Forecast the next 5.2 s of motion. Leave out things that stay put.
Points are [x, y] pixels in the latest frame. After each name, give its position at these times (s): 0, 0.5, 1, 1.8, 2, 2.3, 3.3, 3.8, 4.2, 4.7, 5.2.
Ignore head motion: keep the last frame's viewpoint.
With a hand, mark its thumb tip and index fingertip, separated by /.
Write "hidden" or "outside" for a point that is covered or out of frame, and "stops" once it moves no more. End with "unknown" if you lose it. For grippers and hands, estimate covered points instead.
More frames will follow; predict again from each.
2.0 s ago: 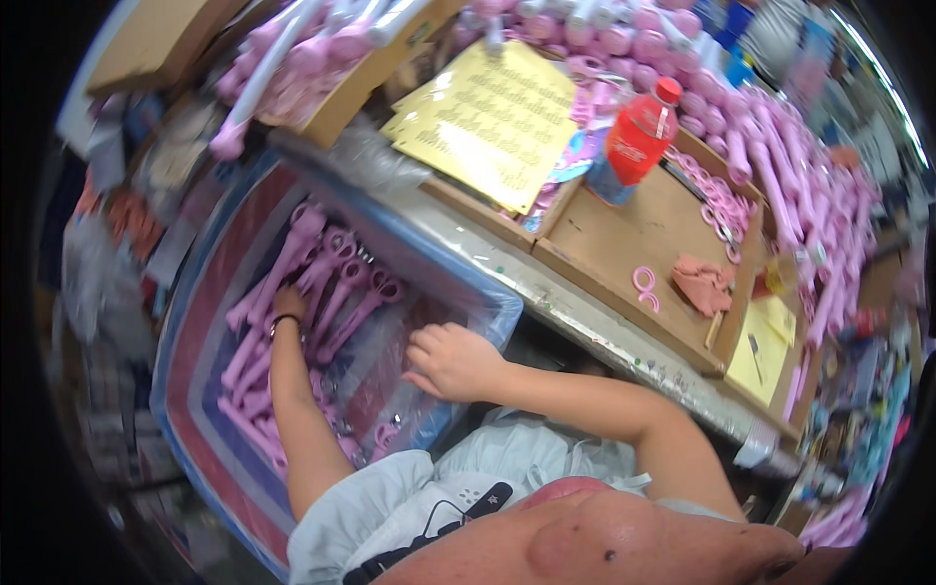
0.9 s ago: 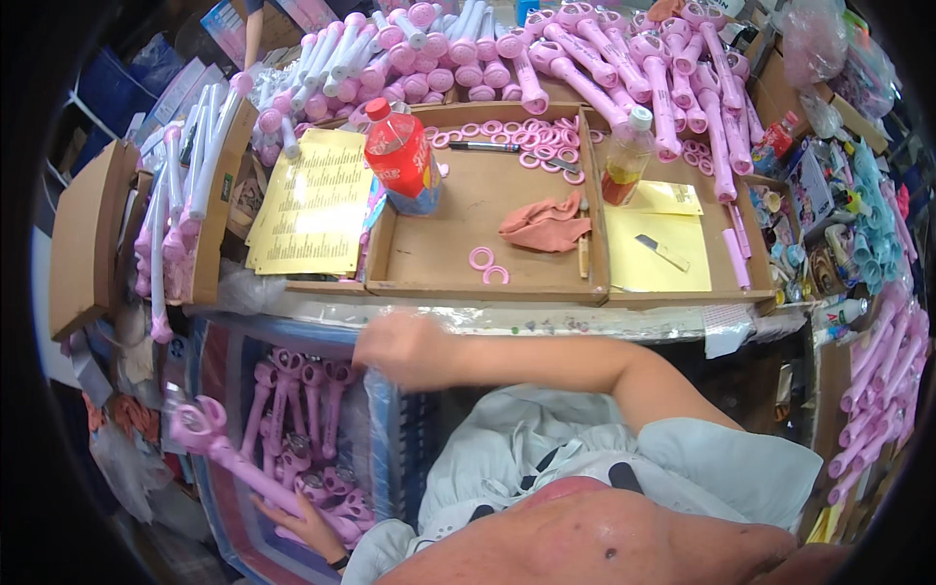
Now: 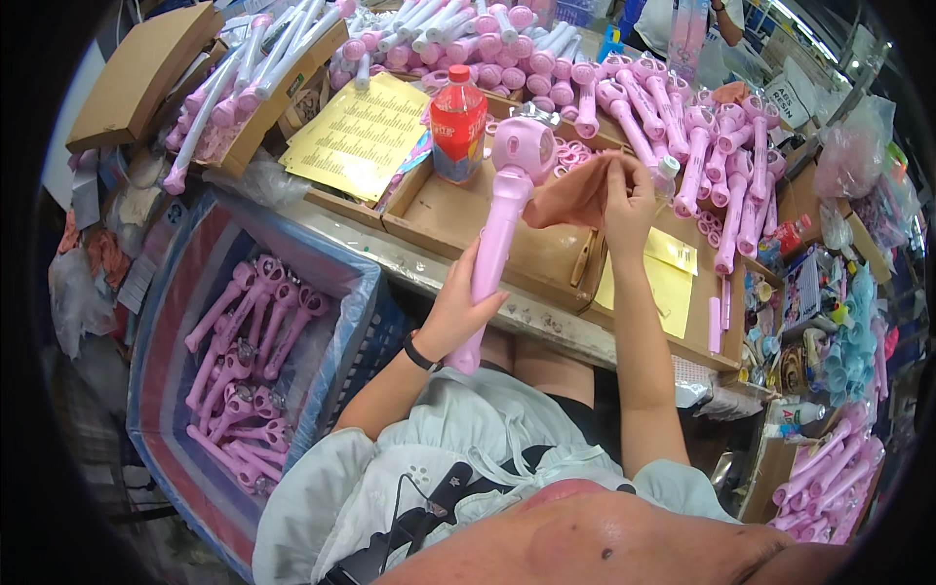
pink toy wand with silver crown: [502, 222] [513, 238] [517, 240] [548, 239] [552, 245] [565, 234] [480, 318] [394, 289] [467, 281] [494, 317] [500, 325]
orange cloth: [576, 195] [532, 241] [587, 216] [548, 216] [561, 213] [568, 223] [513, 337] [524, 356] [574, 311] [580, 252] [599, 287]
left hand: [502, 295]/[478, 237] [509, 317]/[491, 258] [508, 323]/[488, 262] [523, 325]/[514, 269] [522, 331]/[516, 274] [458, 316]/[461, 286] [455, 311]/[465, 242] [332, 310]/[371, 241] [497, 256]/[501, 249] [536, 307]/[524, 283] [534, 316]/[534, 295]
right hand: [604, 162]/[598, 158] [529, 209]/[531, 197] [599, 217]/[592, 214] [545, 211]/[540, 206] [559, 206]/[548, 201] [553, 218]/[547, 217] [493, 357]/[507, 319] [521, 350]/[495, 352] [548, 315]/[574, 277] [555, 246]/[549, 231] [594, 288]/[581, 266]

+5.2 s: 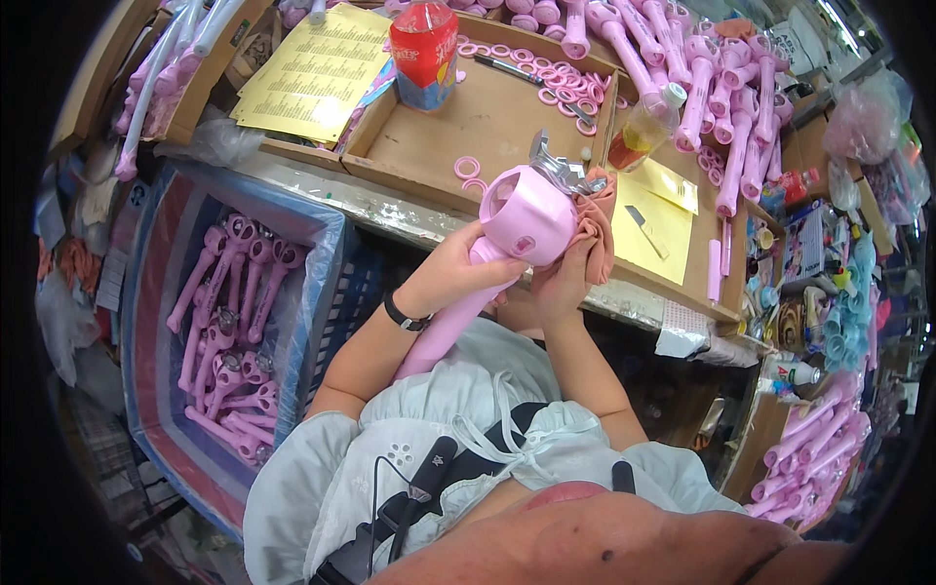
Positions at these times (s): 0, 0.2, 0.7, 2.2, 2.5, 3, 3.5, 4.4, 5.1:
pink toy wand with silver crown: [480, 278] [479, 271] [469, 288] [466, 282] [454, 278] [455, 271] [453, 273] [457, 283] [462, 267]
orange cloth: [594, 230] [585, 223] [582, 208] [579, 208] [556, 155] [541, 149] stops
small knife with pale handle: [645, 231] [645, 231] [645, 231] [645, 231] [645, 231] [649, 220] [562, 209] [569, 232] [550, 218]
left hand: [519, 265]/[519, 238] [521, 267]/[502, 228] [467, 207]/[540, 239] [463, 231]/[489, 204] [451, 214]/[500, 239] [439, 199]/[487, 207] [430, 190]/[479, 203] [457, 201]/[470, 193] [473, 207]/[482, 193]
right hand: [589, 232]/[572, 204] [555, 219]/[561, 197] [560, 230]/[553, 202] [516, 248]/[526, 213] [588, 164]/[617, 145] [651, 232]/[663, 231] [549, 226]/[547, 198] [555, 249]/[557, 235] [548, 236]/[558, 229]

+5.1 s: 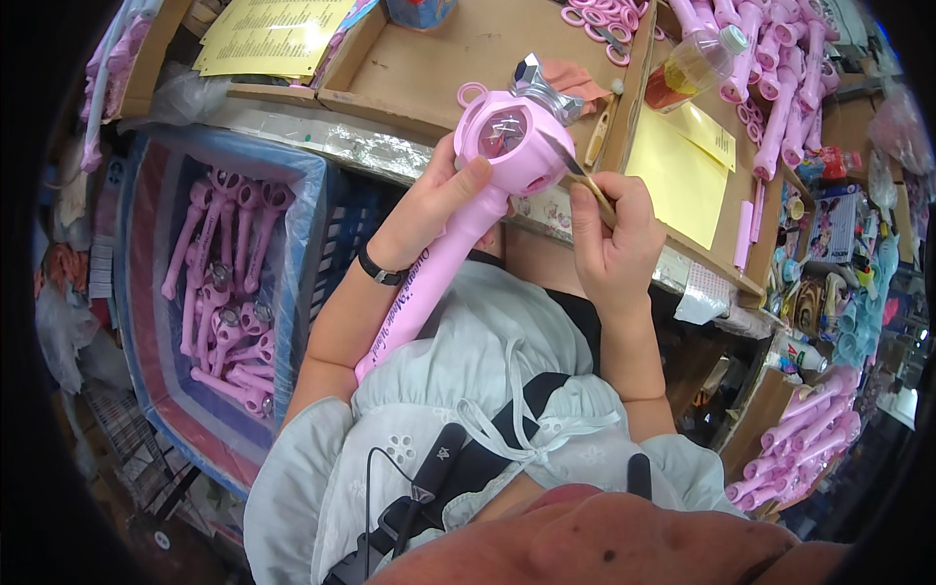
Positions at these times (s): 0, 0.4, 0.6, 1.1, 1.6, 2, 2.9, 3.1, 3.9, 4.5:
small knife with pale handle: [584, 178] [567, 174] [566, 174] [571, 174] [593, 171] [597, 170] [594, 170] [594, 171] [567, 189] [586, 169]
right hand: [575, 192]/[589, 184] [564, 182]/[575, 181] [563, 183]/[575, 180] [568, 182]/[577, 177] [565, 184]/[578, 181] [571, 182]/[584, 182] [578, 178]/[590, 179] [581, 179]/[594, 178] [567, 190]/[578, 189] [580, 173]/[588, 169]

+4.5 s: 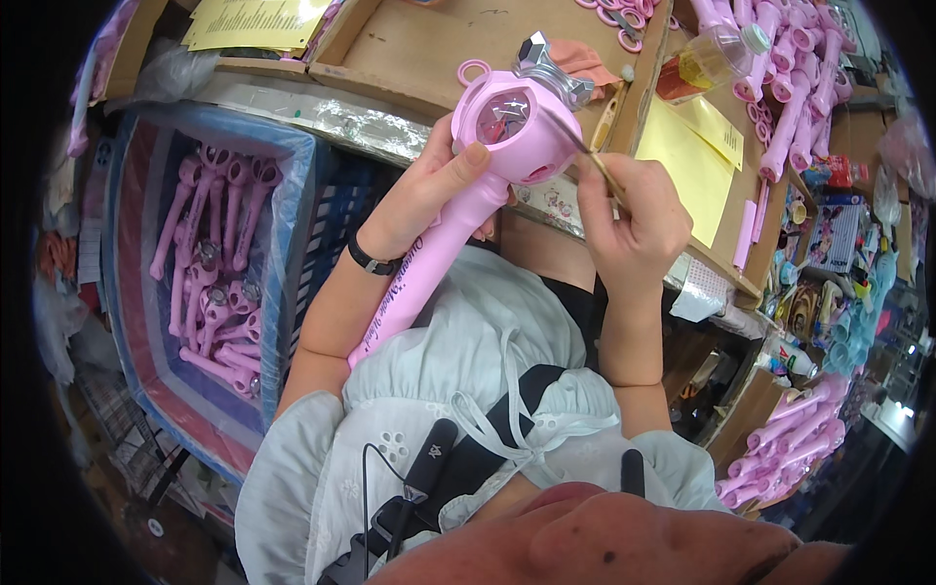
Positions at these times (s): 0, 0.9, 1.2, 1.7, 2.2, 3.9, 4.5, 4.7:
pink toy wand with silver crown: [465, 212] [463, 215] [464, 213] [464, 215] [464, 214] [421, 228] stops
small knife with pale handle: [592, 158] [613, 153] [585, 175] [562, 181] [546, 176] [648, 175] stops
left hand: [482, 141]/[493, 116] [481, 142]/[494, 121] [480, 138]/[496, 120] [480, 141]/[494, 118] [484, 138]/[492, 115] [417, 212]/[418, 123] [410, 201]/[412, 131] [413, 196]/[412, 130]
right hand: [588, 163]/[597, 160] [591, 165]/[609, 168] [571, 184]/[590, 177] [550, 188]/[561, 179] [545, 185]/[557, 175] [708, 137]/[723, 112] stops

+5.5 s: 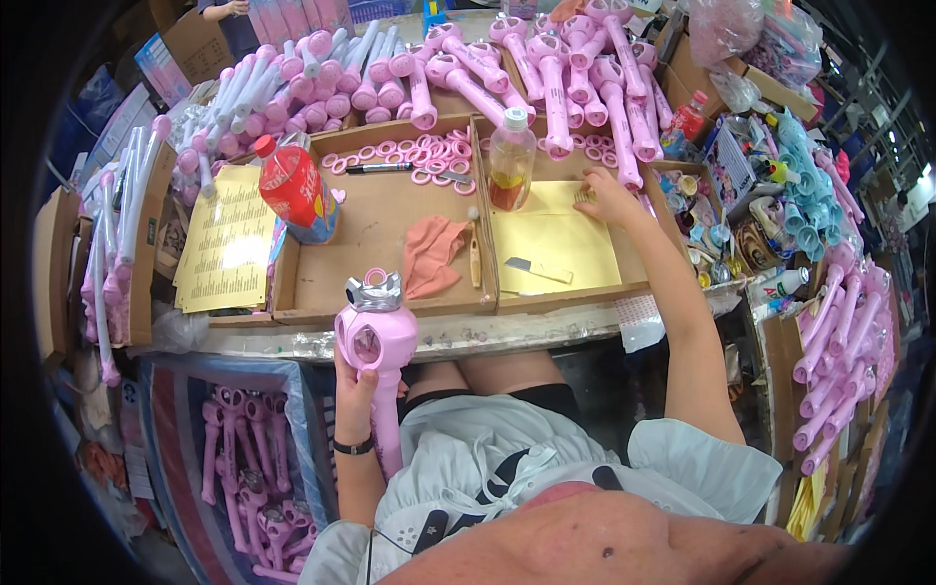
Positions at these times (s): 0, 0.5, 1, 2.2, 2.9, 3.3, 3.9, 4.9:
pink toy wand with silver crown: [383, 386] [378, 388] [380, 385] [322, 338] [371, 304] [358, 311] [352, 320] [352, 322]
clear sticker with black text: hidden hidden hidden hidden hidden [471, 296] [430, 293] [426, 293]
left hand: [365, 367]/[358, 332] [361, 366]/[357, 332] [362, 366]/[358, 333] [232, 376]/[255, 295] [350, 311]/[357, 276] [355, 325]/[338, 288] [363, 334]/[339, 294] unknown
right hand: [578, 208]/[588, 193] [593, 190]/[584, 158] [586, 190]/[580, 181] [482, 331]/[476, 267] [533, 288]/[565, 209] [492, 282]/[500, 273] [455, 284]/[459, 275] [453, 287]/[456, 279]

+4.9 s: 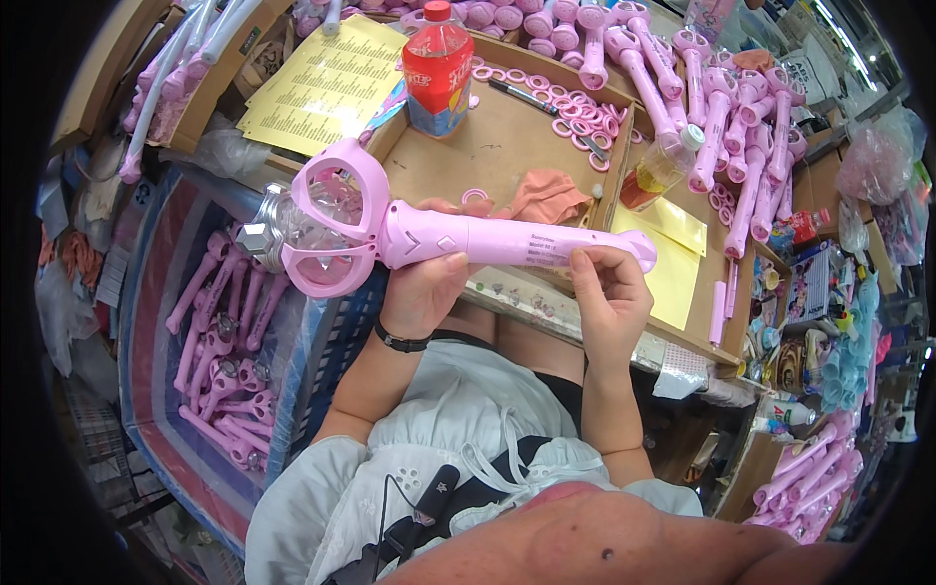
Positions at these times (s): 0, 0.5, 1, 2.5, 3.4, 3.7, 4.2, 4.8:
pink toy wand with silver crown: [454, 238] [454, 239] [454, 243] [536, 150] [509, 225] [488, 234] [489, 236] [447, 240]
clear sticker with black text: [544, 249] [544, 248] [544, 253] [539, 245] [513, 308] [502, 315] [504, 314] hidden
right hand: [575, 258]/[580, 252] [572, 258]/[580, 254] [553, 261]/[586, 251] [502, 308]/[528, 271] [489, 357]/[509, 327] [482, 364]/[503, 329] [490, 361]/[514, 329] [473, 382]/[483, 350]

